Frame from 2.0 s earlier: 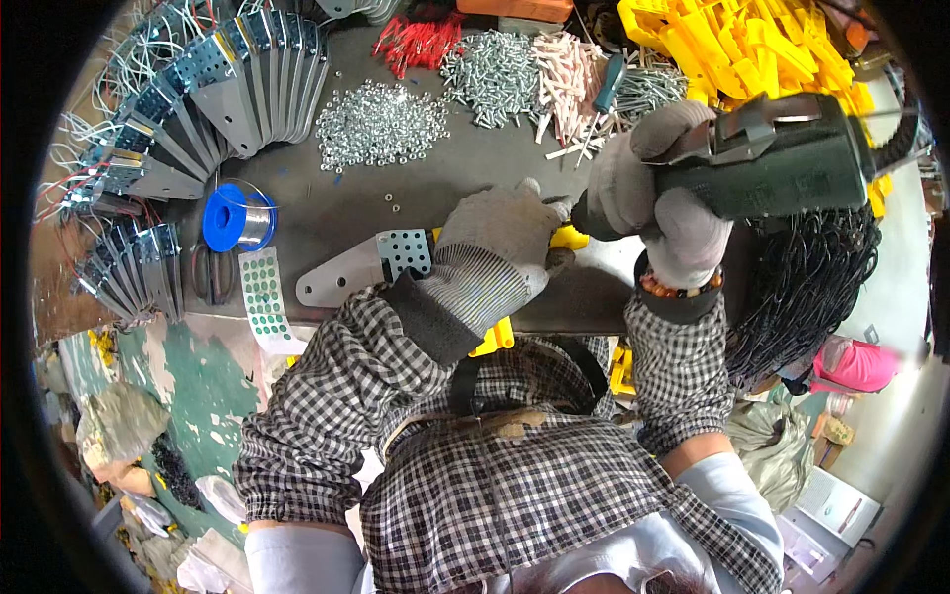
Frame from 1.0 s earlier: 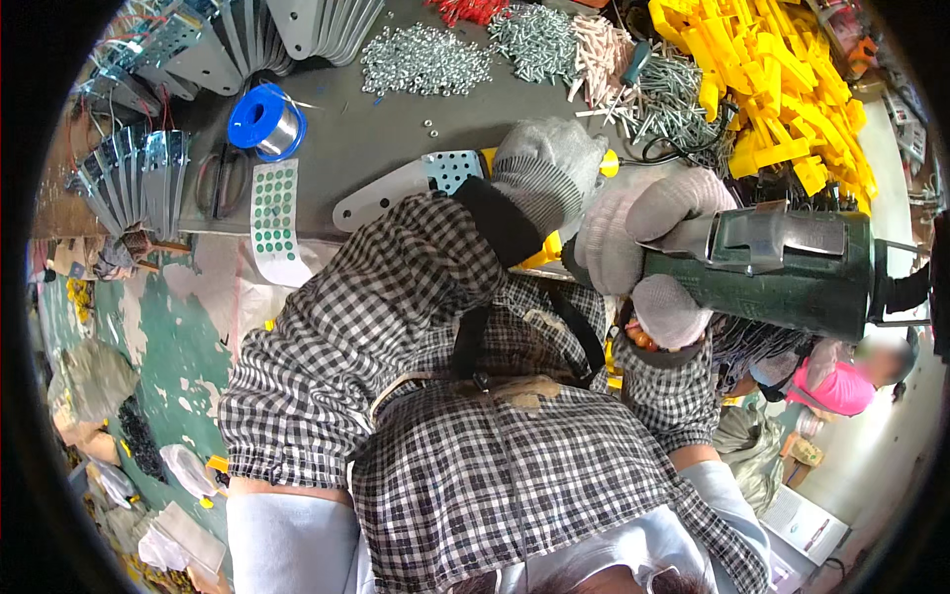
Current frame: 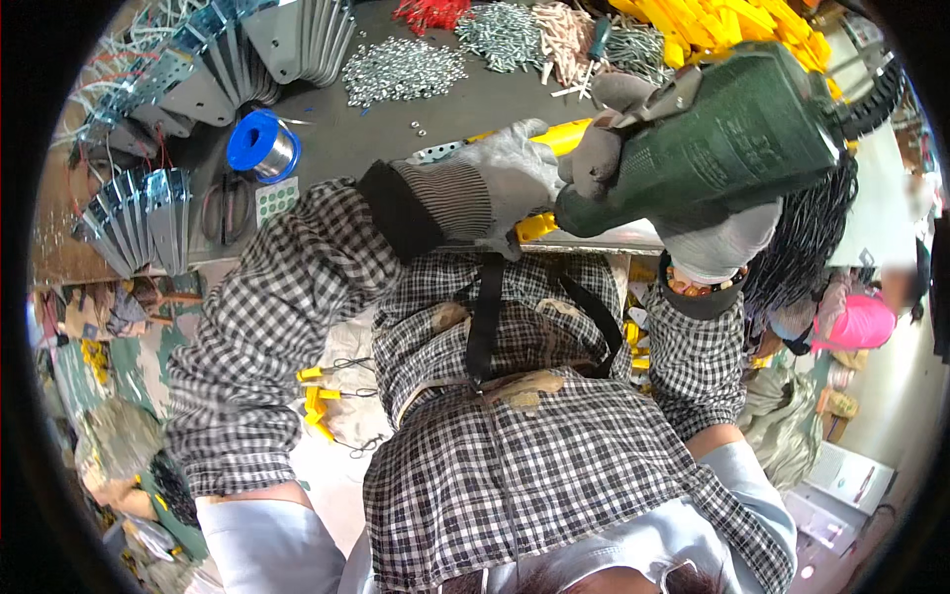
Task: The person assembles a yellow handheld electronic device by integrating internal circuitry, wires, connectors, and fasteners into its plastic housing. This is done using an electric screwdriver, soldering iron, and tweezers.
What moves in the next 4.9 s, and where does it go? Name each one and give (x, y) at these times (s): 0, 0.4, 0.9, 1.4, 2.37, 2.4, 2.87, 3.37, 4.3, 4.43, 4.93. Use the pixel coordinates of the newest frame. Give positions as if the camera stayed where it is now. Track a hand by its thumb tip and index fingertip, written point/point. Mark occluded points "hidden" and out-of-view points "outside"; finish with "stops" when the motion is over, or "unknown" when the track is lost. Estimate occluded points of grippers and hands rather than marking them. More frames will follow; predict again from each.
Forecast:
dark green electric screwdriver: (705, 148) (710, 137) (677, 122) (625, 121) (737, 215) (736, 214) (703, 219) (676, 256) outside outside (749, 71)
assembled yellow device with metal plate and cord: (542, 146) (524, 223) (517, 225) (525, 226) (495, 151) (494, 152) (506, 153) (504, 164) (536, 195) (527, 184) (547, 195)
left hand: (488, 257)/(529, 209) (496, 258)/(517, 226) (485, 241)/(523, 222) (527, 234)/(540, 216) (559, 249)/(562, 208) (561, 249)/(561, 206) (533, 242)/(567, 197) (614, 178)/(652, 204) (603, 262)/(611, 241) (586, 252)/(596, 233) (543, 276)/(550, 181)
right hand: (783, 184)/(714, 117) (565, 176)/(576, 141) (551, 181)/(562, 107) (584, 164)/(594, 126) (602, 182)/(623, 155) (605, 181)/(630, 158) (583, 241)/(603, 208) (597, 290)/(619, 246) (533, 24)/(554, 18) (500, 44)/(532, 24) (828, 46)/outside

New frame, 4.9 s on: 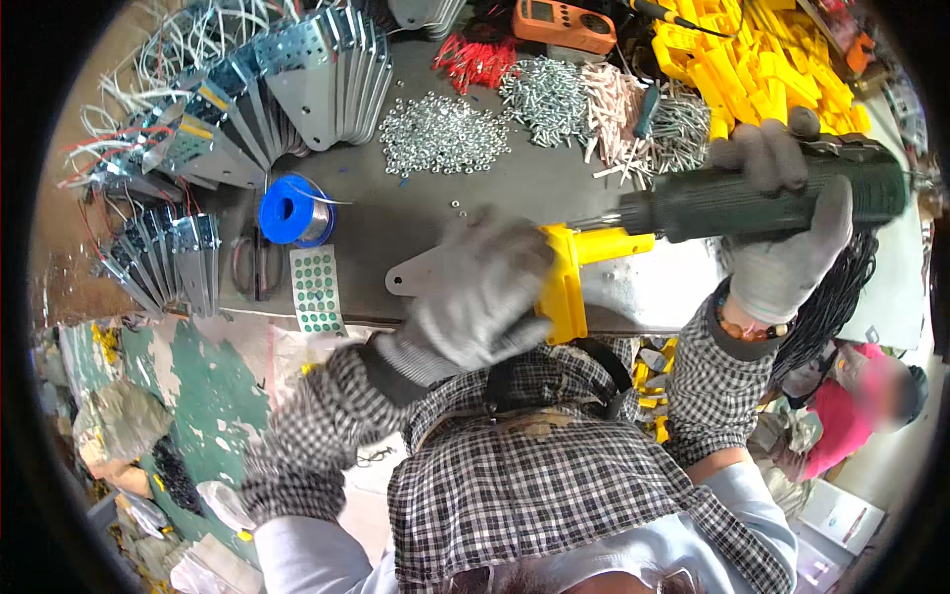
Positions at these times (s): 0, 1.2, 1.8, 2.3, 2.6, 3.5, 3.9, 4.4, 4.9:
dark green electric screwdriver: (750, 200) (684, 195) (670, 197) (670, 197) (670, 201) (668, 202) (670, 205) (675, 207) (679, 211)
assembled yellow device with metal plate and cord: (558, 267) (528, 260) (529, 258) (526, 254) (530, 256) (524, 255) stops
left hand: (551, 338)/(562, 260) (481, 295)/(489, 218) (466, 269)/(464, 208) (488, 287)/(491, 214) (460, 240)/(466, 190) (478, 247)/(478, 228) (481, 244)/(478, 226) (484, 245)/(482, 227) (514, 266)/(493, 233)
right hand: (831, 188)/(776, 109) (724, 161)/(708, 158) (707, 161)/(690, 164) (711, 167)/(693, 169) (709, 168)/(692, 170) (710, 167)/(688, 168) (712, 170)/(692, 171) (714, 176)/(697, 177) (711, 179)/(698, 182)

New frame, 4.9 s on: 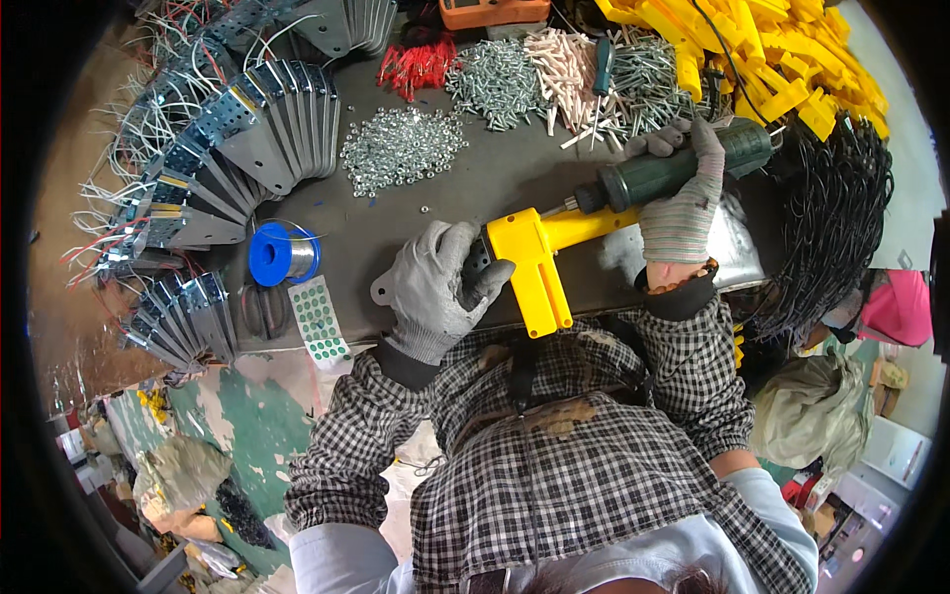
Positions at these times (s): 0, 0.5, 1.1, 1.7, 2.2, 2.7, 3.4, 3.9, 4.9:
dark green electric screwdriver: (672, 168) (673, 164) (695, 195) (688, 203) (683, 203) (683, 204) (688, 210) (690, 201) (671, 160)
assembled yellow device with metal plate and cord: (520, 252) (519, 248) (512, 237) (515, 239) (519, 238) (520, 238) (523, 241) (513, 234) (515, 249)
left hand: (506, 262)/(476, 232) (487, 257)/(477, 227) (414, 203)/(417, 198) (477, 270)/(472, 260) (482, 266)/(478, 257) (483, 266)/(479, 259) (491, 281)/(490, 260) (481, 283)/(480, 247) (508, 266)/(470, 226)
right hand: (701, 124)/(688, 131) (703, 120)/(686, 125) (731, 158)/(709, 150) (724, 168)/(705, 168) (721, 168)/(703, 164) (720, 170)/(703, 171) (716, 180)/(704, 177) (718, 181)/(693, 154) (686, 122)/(674, 125)

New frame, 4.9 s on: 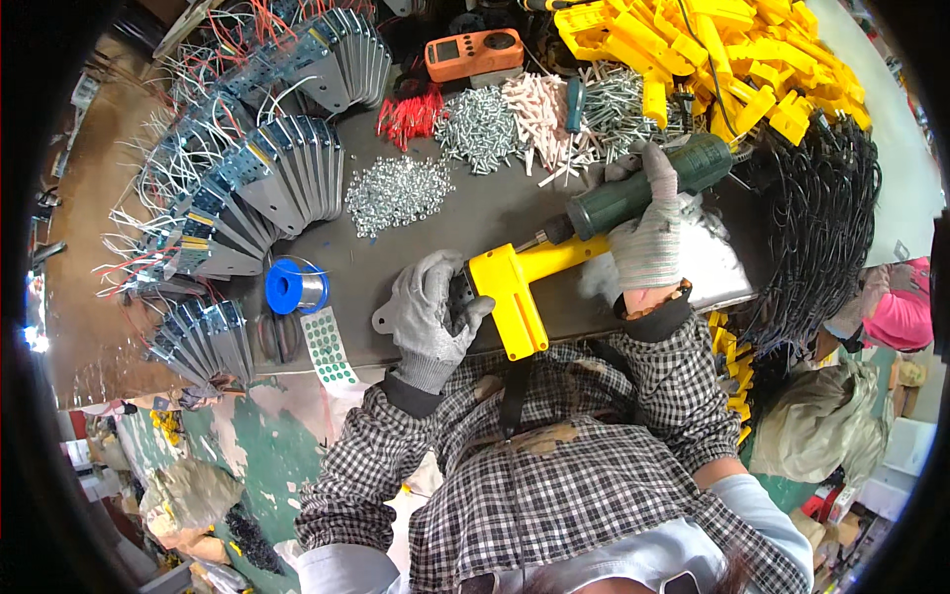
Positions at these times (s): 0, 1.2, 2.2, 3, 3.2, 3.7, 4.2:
dark green electric screwdriver: (638, 190) (740, 201) hidden hidden hidden hidden hidden
assembled yellow device with metal plate and cord: (500, 284) (476, 291) (431, 250) (399, 252) stops
left hand: (494, 299)/(458, 263) (451, 335)/(418, 264) (413, 293)/(410, 277) (387, 329)/(366, 300) (320, 372)/(307, 359) (316, 380)/(327, 365) (353, 385)/(360, 369)
right hand: (649, 152)/(640, 155) (717, 213)/(738, 200) (505, 33)/(509, 23) (493, 14)/(510, 6) (488, 18)/(507, 4) (491, 17)/(512, 5) (363, 348)/(345, 335)

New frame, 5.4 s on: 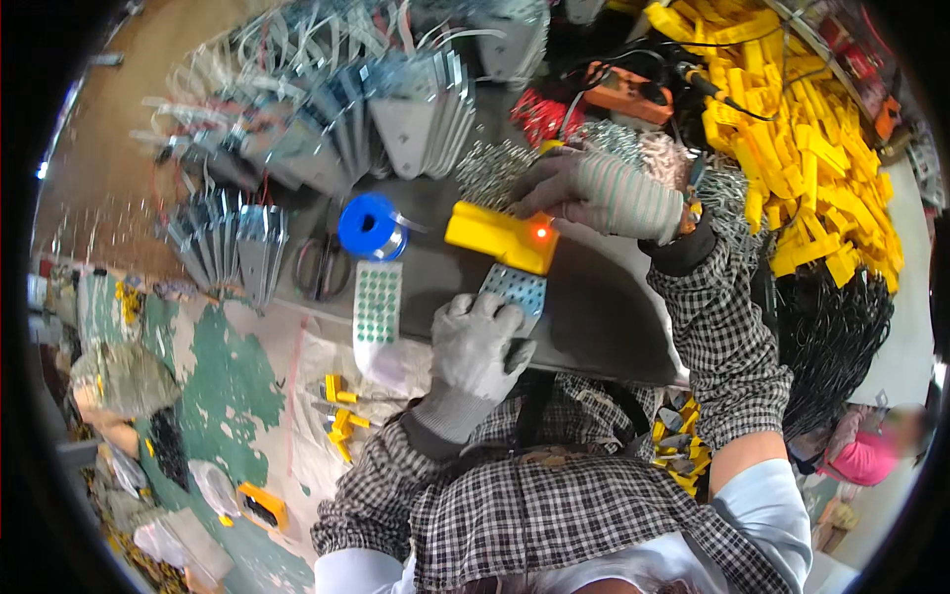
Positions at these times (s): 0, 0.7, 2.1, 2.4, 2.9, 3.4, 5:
assembled yellow device with metal plate and cord: (517, 244) (550, 278) hidden hidden hidden hidden hidden
perforated metal heating plate with red wires: hidden hidden (352, 240) (625, 315) (601, 328) (606, 330) (625, 314)
black spacer gasket: hidden hidden hidden hidden (695, 314) (629, 322) (634, 313)
left hand: (528, 343)/(517, 318) (606, 233)/(581, 192) (366, 294)/(335, 268) (606, 352)/(624, 278) (650, 321)/(647, 310) (638, 338)/(642, 283) (827, 189)/(811, 157)
right hand: (558, 206)/(541, 191) (669, 59)/(673, 49) (670, 209)/(669, 199) (685, 134)/(683, 133) (703, 333)/(696, 331) (639, 348)/(649, 322) (732, 278)/(734, 280)

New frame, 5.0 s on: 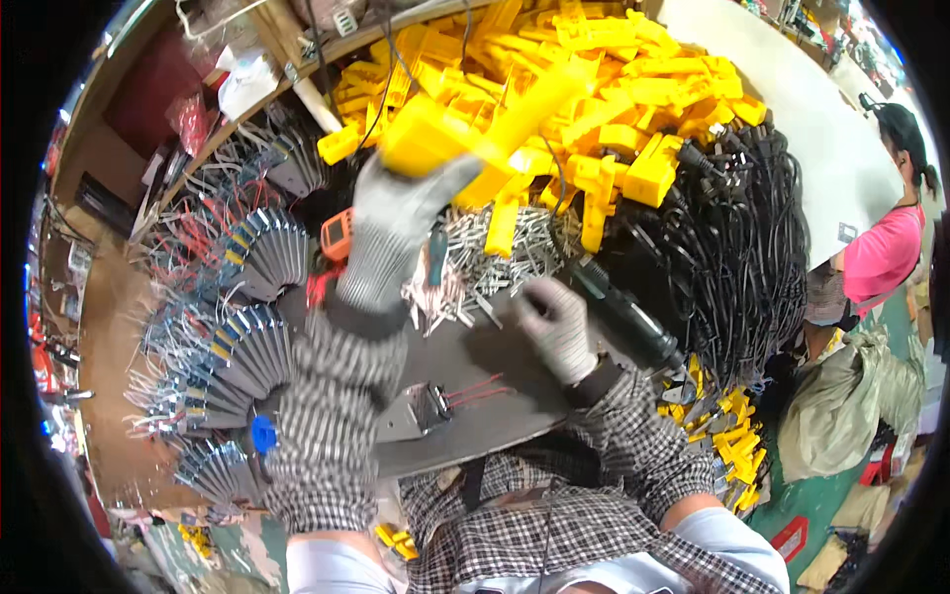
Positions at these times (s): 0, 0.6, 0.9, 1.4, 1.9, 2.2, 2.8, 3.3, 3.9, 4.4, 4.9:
dark green electric screwdriver: (623, 315) (623, 315) (623, 315) (623, 315) (623, 315) (623, 315) (623, 315) (623, 315) (623, 315) (613, 262) (525, 334)
perforated metal heating plate with red wires: (413, 411) (413, 411) (413, 411) (413, 411) (413, 411) (413, 411) (425, 411) (422, 424) (375, 442) (372, 442) (364, 445)
yellow plastic housing: (472, 146) (408, 359) (408, 361) (391, 356) (384, 358) (397, 365) (462, 365) (451, 385) (450, 402) (451, 404) (443, 406)
long steel screw: hidden (423, 324) (422, 312) (383, 359) (383, 333) (393, 342) hidden hidden hidden hidden hidden
long steel screw: hidden (421, 361) (424, 352) (413, 344) (410, 373) hidden hidden hidden hidden hidden hidden
left hand: (475, 159)/(462, 137) (370, 397)/(376, 368) (394, 398)/(382, 368) (406, 387)/(375, 370) (379, 391)/(366, 362) (368, 391)/(369, 355) (456, 422)/(418, 370) (452, 435)/(418, 390) (457, 424)/(438, 367) (448, 426)/(445, 380) (444, 427)/(439, 381)
right hand: (518, 302)/(523, 300) (421, 343)/(430, 338) (416, 337)/(423, 324) (399, 354)/(395, 342) (392, 364)/(407, 347) (394, 330)/(352, 326) (507, 375)/(481, 352) (495, 403)/(465, 373) (488, 405)/(474, 385) (608, 308)/(612, 268) (541, 293)/(527, 282)

